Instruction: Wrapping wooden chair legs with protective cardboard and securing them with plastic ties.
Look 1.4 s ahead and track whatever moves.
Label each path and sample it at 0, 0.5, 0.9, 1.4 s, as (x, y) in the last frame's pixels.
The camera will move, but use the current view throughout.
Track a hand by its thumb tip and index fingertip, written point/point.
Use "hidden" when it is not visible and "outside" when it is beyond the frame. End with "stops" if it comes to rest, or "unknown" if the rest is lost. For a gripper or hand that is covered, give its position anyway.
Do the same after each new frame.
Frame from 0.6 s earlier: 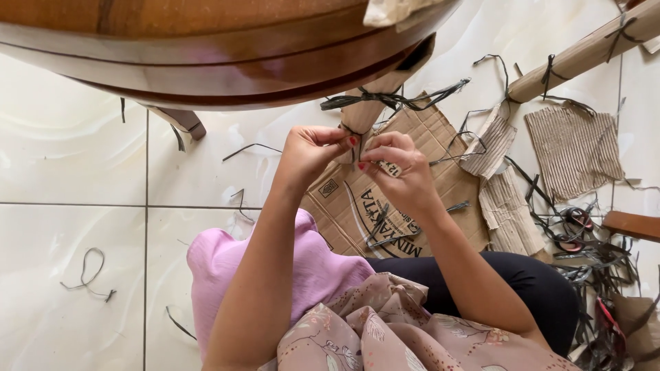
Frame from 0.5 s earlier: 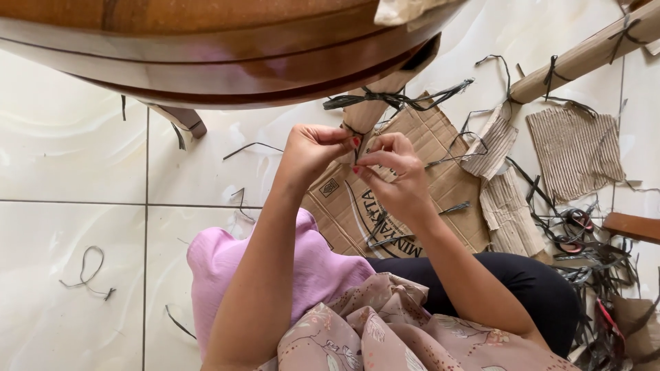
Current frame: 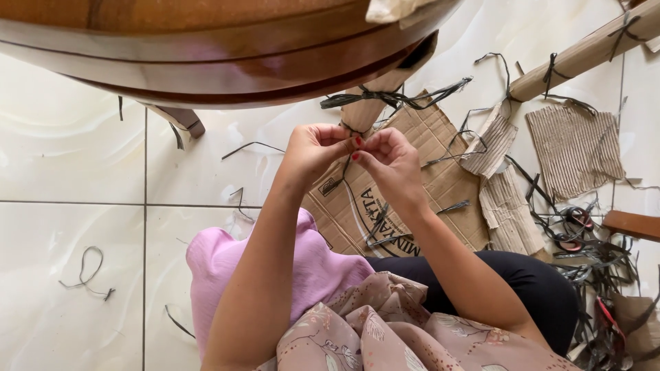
left hand: (363, 144)/(359, 138) (349, 140)/(349, 144) (349, 146)/(347, 149) (350, 146)/(350, 135)
right hand: (349, 155)/(367, 145) (353, 143)/(356, 143) (359, 142)/(361, 132) (359, 143)/(367, 132)

